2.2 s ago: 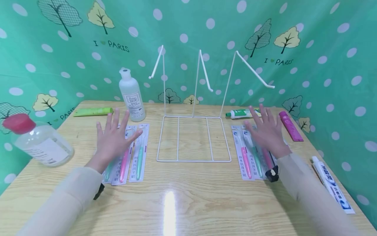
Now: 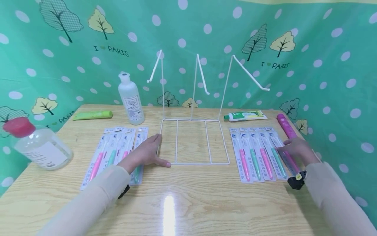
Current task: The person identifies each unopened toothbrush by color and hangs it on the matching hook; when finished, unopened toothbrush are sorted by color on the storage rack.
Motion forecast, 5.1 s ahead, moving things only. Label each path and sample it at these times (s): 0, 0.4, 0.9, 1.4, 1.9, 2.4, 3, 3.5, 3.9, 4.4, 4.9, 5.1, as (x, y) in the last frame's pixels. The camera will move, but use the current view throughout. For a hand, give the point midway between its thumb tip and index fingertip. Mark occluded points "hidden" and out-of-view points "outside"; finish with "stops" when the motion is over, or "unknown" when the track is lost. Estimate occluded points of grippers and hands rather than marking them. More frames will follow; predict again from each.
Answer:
packaged pink toothbrush: hidden (286, 153) (290, 142) (284, 128) (280, 120) (267, 120) (249, 112) (237, 96) (233, 90) (230, 86) (228, 82) (228, 82)

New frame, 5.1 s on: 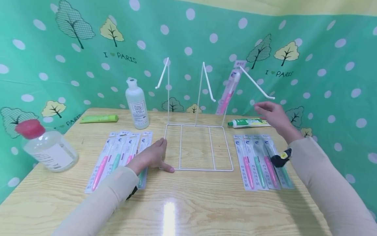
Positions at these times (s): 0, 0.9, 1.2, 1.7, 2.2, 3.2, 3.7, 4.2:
packaged green toothbrush: (280, 164) (280, 164) (279, 161) (282, 161) (283, 161) (259, 140) (237, 132) (221, 131)
right hand: (255, 105) (276, 148) (274, 153) (275, 153) (279, 150) (258, 132) (240, 128) (225, 129)

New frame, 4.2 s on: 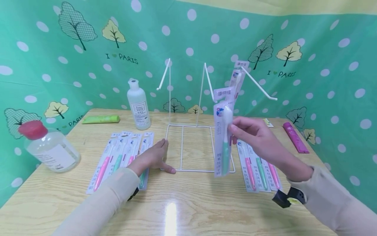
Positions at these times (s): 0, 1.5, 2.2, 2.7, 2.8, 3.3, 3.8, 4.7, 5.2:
packaged green toothbrush: (223, 132) (204, 96) (201, 91) stops
right hand: (227, 130) (205, 90) (202, 85) (212, 90) (218, 97) (249, 121) (270, 140) (266, 154) (267, 154)

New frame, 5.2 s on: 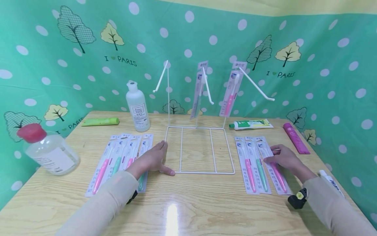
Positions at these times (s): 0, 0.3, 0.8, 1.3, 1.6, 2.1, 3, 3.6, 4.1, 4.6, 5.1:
packaged pink toothbrush: (273, 165) (272, 165) (272, 166) (277, 160) (284, 150) (278, 138) (253, 128) (240, 106) (235, 97) (234, 93) (235, 92)
right hand: (267, 155) (269, 150) (271, 153) (281, 147) (290, 140) (286, 132) (259, 119) (244, 98) (238, 90) (240, 89) (255, 113)

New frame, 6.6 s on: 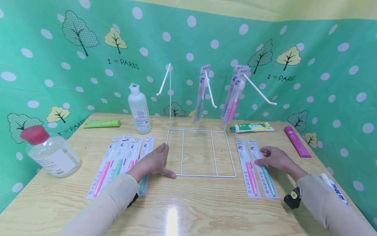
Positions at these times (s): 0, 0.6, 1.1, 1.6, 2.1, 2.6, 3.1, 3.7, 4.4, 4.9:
packaged green toothbrush: (263, 168) (265, 169) (266, 168) (270, 160) (256, 150) (232, 139) (216, 138) (209, 123) (204, 105) (203, 100)
right hand: (257, 157) (259, 157) (264, 153) (271, 145) (257, 138) (237, 133) (220, 132) (211, 117) (204, 97) (204, 93)

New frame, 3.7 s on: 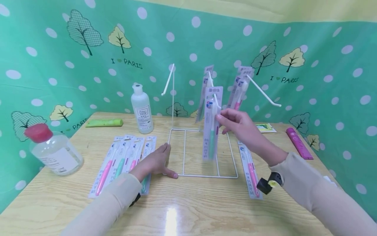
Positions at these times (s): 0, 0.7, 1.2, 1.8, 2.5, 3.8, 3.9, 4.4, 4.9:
packaged green toothbrush: (212, 124) (207, 105) (205, 100) (205, 95) stops
packaged pink toothbrush: (250, 169) (250, 169) (250, 169) (250, 169) (250, 169) (252, 170) (254, 170) (258, 171) (265, 170)
right hand: (214, 118) (207, 98) (207, 94) (217, 99) (253, 126) (249, 163) (250, 163) (254, 164) (263, 162)

